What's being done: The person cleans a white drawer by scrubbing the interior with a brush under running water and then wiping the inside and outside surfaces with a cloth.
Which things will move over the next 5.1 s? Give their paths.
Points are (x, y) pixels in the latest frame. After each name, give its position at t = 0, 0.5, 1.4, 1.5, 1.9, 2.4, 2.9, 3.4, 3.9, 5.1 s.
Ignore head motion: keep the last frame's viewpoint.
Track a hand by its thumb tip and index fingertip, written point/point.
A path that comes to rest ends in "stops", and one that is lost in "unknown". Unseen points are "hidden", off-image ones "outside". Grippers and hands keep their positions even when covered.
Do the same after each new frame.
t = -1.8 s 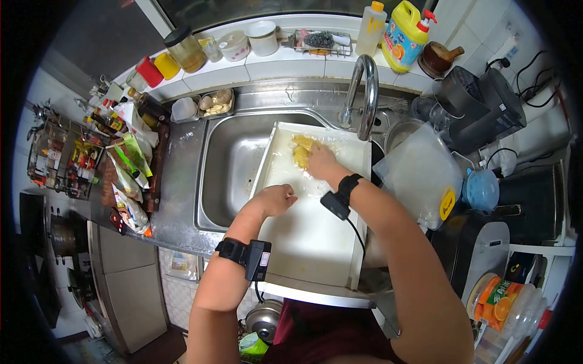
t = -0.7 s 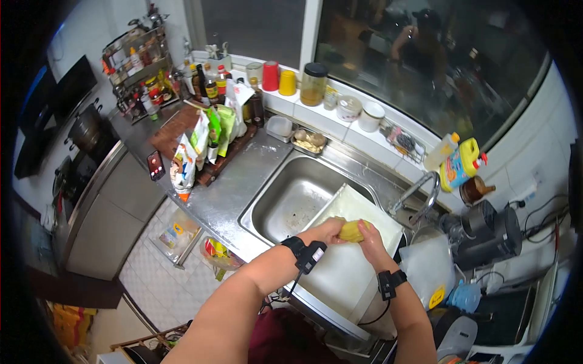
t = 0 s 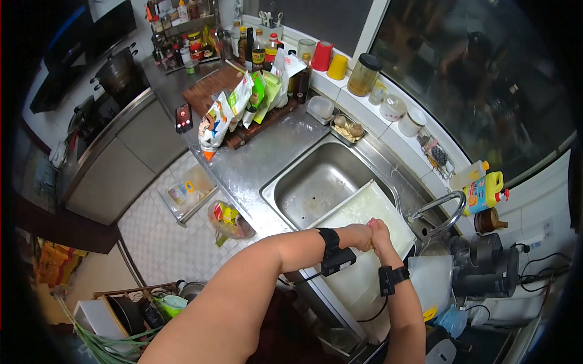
white drawer with gray front: (358, 264) (358, 264) (358, 264) (358, 264) (351, 260) (346, 260) (350, 257) (347, 257) (332, 252) (331, 246)
yellow cloth: (373, 244) (383, 228) (370, 244) (370, 254) (378, 293) (380, 323) (375, 328) (369, 324) (355, 323) hidden
left hand: (364, 249)/(361, 245) (389, 239)/(380, 242) (368, 260)/(353, 249) (364, 259)/(355, 238) (329, 240)/(327, 230) (306, 214)/(310, 220) (306, 276)/(299, 256) (298, 261)/(300, 253) (280, 253)/(281, 246) (276, 246)/(275, 236)
right hand: (371, 218)/(366, 225) (397, 215)/(384, 213) (377, 224)/(374, 227) (373, 234)/(377, 233) (388, 278)/(391, 271) (405, 322)/(407, 318) (400, 333)/(394, 324) (387, 338)/(385, 323) (377, 335)/(370, 322) (346, 298)/(339, 290)

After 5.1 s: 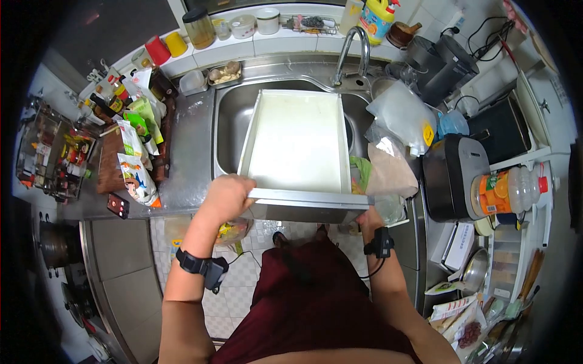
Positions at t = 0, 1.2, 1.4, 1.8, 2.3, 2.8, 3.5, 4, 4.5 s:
white drawer with gray front: (299, 157) (286, 171) (283, 168) (272, 165) (256, 157) (247, 153) (260, 155) (294, 156) (288, 156)
yellow cloth: hidden hidden hidden (354, 165) (318, 121) (280, 103) (314, 113) (378, 147) (360, 130)
left hand: (256, 198)/(247, 193) (245, 195)/(229, 193) (241, 191)/(224, 191) (222, 180)/(210, 183) (203, 174)/(198, 181) (197, 180)/(196, 188) (207, 188)/(206, 191) (246, 188)/(237, 192) (224, 190)/(221, 196)
right hand: (353, 181)/(341, 182) (365, 174)/(350, 179) (363, 166)/(347, 173) (352, 146)/(336, 155) (319, 102)/(312, 119) (276, 86)/(283, 108) (317, 102)/(313, 118) (381, 142)/(365, 142) (369, 124)/(354, 129)

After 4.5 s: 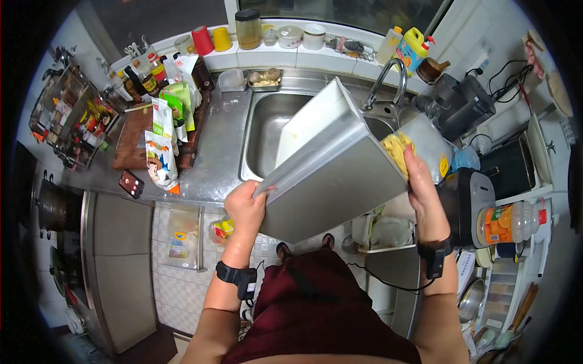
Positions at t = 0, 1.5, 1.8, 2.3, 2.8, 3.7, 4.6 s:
white drawer with gray front: (330, 164) (276, 171) (267, 161) (274, 155) (267, 149) (244, 151) (284, 143)
yellow cloth: (397, 151) (266, 118) (336, 112) (367, 181) (324, 157) (284, 111) (331, 111)
left hand: (265, 185)/(260, 190) (218, 211)/(231, 205) (225, 207)/(235, 204) (228, 203)/(233, 195) (227, 201)/(230, 199) (210, 213)/(209, 211) (226, 199)/(228, 205)
right hand: (406, 147)/(390, 150) (255, 118)/(292, 130) (346, 92)/(332, 107) (367, 179)/(375, 163) (327, 153)/(333, 141) (292, 97)/(283, 99) (342, 118)/(335, 109)

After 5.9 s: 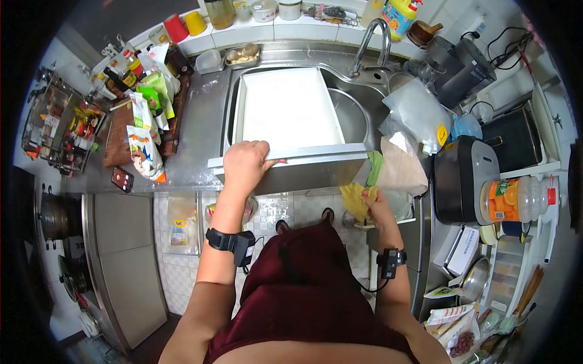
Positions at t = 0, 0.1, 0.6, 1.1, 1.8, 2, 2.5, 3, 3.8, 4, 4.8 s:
white drawer with gray front: (287, 135) (287, 137) (290, 145) (292, 150) (292, 150) (292, 150) (277, 155) (275, 149) (307, 152) (308, 151) (289, 165)
yellow cloth: (357, 200) (357, 203) (346, 199) (329, 204) (317, 188) (312, 177) (295, 171) (244, 172) (275, 171) (272, 174) (283, 179)
left hand: (274, 160)/(260, 158) (272, 160)/(260, 157) (289, 174)/(274, 153) (303, 208)/(298, 207) (273, 194)/(262, 197) (303, 172)/(284, 165) (292, 160)/(277, 149) (264, 159)/(249, 148) (271, 159)/(265, 145) (257, 166)/(251, 149) (272, 188)/(270, 176)
right hand: (362, 195)/(364, 191) (364, 199)/(365, 194) (365, 191)/(358, 186) (349, 169)/(346, 172) (339, 164)/(342, 158) (338, 146)/(346, 138) (312, 155)/(311, 145) (285, 155)/(280, 146) (338, 161)/(331, 148) (336, 158)/(330, 147) (302, 177)/(294, 168)

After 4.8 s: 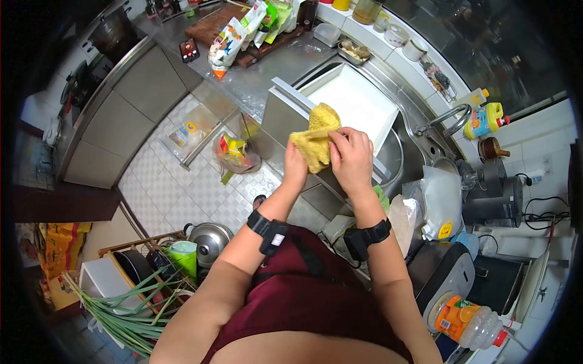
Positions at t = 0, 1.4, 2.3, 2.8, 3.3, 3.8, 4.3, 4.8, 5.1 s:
white drawer with gray front: (332, 129) (332, 127) (335, 127) (326, 122) (314, 121) (316, 123) (315, 130) (321, 130) (322, 129)
yellow cloth: (316, 138) (311, 142) (330, 177) (321, 161) (306, 151) (275, 136) (339, 198) (306, 151) (296, 153)
left hand: (301, 141)/(306, 132) (359, 182)/(349, 150) (346, 177)/(338, 166) (352, 164)/(333, 138) (336, 137)/(310, 124) (301, 132)/(284, 120) (355, 209)/(354, 193) (331, 150)/(321, 134) (318, 150)/(308, 139)
right hand: (333, 146)/(334, 134) (345, 107)/(333, 111) (374, 149)/(373, 157) (327, 125)/(337, 118) (325, 119)/(333, 113) (324, 119)/(330, 115) (326, 121)/(333, 117) stops

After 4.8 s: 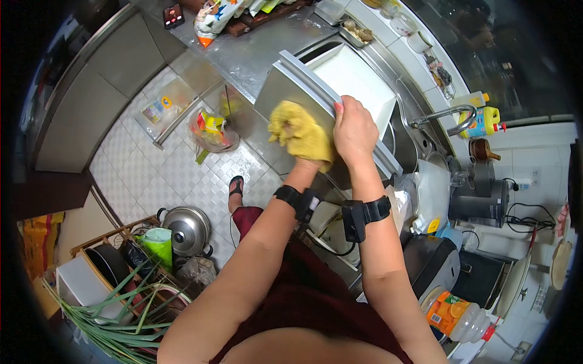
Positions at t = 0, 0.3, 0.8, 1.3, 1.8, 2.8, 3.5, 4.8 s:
white drawer with gray front: (330, 114) (331, 113) (333, 110) (356, 111) (374, 117) (385, 100) (370, 89) (371, 95)
yellow cloth: (301, 135) (288, 135) (273, 114) (361, 178) (312, 174) (445, 178) (376, 143) (373, 120)
left hand: (330, 135)/(319, 117) (313, 134)/(303, 121) (304, 110)/(293, 98) (354, 192)/(357, 176) (332, 186)/(339, 170) (411, 137)/(416, 126) (384, 124)/(380, 111) (379, 117)/(369, 111)
right hand: (339, 105)/(345, 102) (337, 106)/(344, 103) (337, 103)/(343, 102) (335, 107)/(345, 105) (343, 113)/(356, 105) (470, 178)/(458, 164) (377, 155)/(377, 154) (383, 135)/(379, 132)

